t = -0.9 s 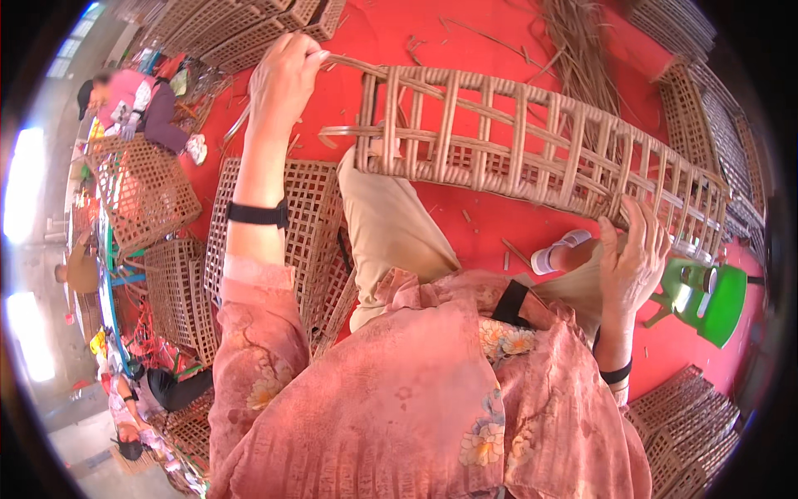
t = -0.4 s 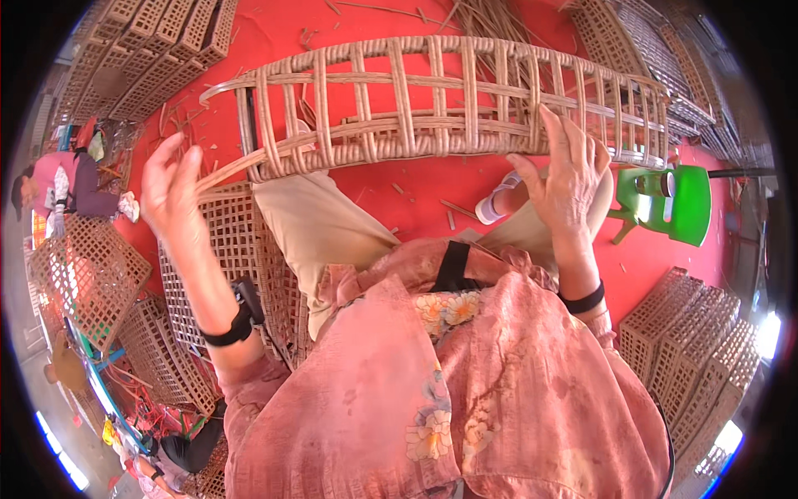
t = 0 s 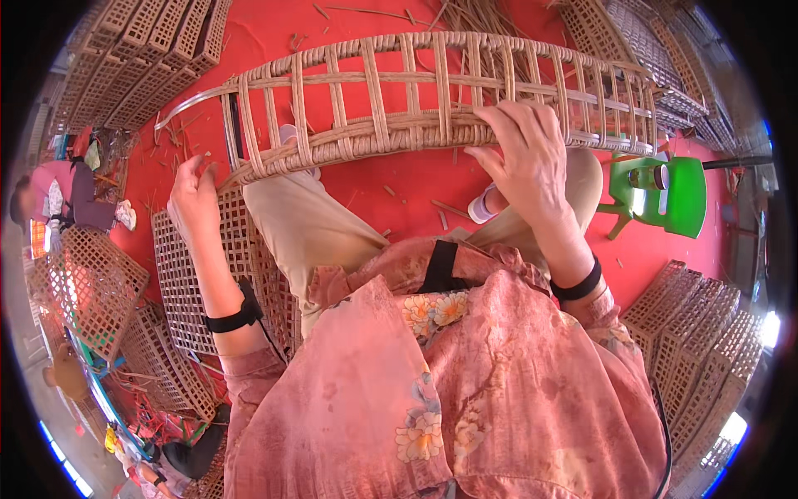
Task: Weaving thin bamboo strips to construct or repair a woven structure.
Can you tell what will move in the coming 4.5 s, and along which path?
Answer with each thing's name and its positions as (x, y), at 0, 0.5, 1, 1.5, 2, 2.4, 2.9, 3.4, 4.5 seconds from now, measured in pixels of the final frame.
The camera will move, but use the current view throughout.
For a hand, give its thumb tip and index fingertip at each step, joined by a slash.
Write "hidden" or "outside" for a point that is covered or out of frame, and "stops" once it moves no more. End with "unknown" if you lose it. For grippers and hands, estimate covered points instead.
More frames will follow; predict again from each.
long woven lattice basket frame: (430, 97) (434, 91) (447, 89) (436, 88) (419, 87) (412, 85) (394, 84) (389, 82) (416, 88)
left hand: (204, 164)/(191, 153) (457, 139)/(468, 103) (446, 145)/(465, 119) (449, 141)/(468, 115) (413, 140)/(427, 104) (367, 152)/(368, 111) (319, 155)/(303, 116) (308, 165)/(299, 141) (248, 60)/(236, 64)
right hand: (481, 149)/(483, 111) (486, 134)/(489, 114) (527, 148)/(528, 120) (499, 144)/(496, 119) (470, 145)/(463, 115) (412, 142)/(408, 117) (372, 154)/(350, 120) (341, 148)/(339, 142) (300, 153)/(287, 139)

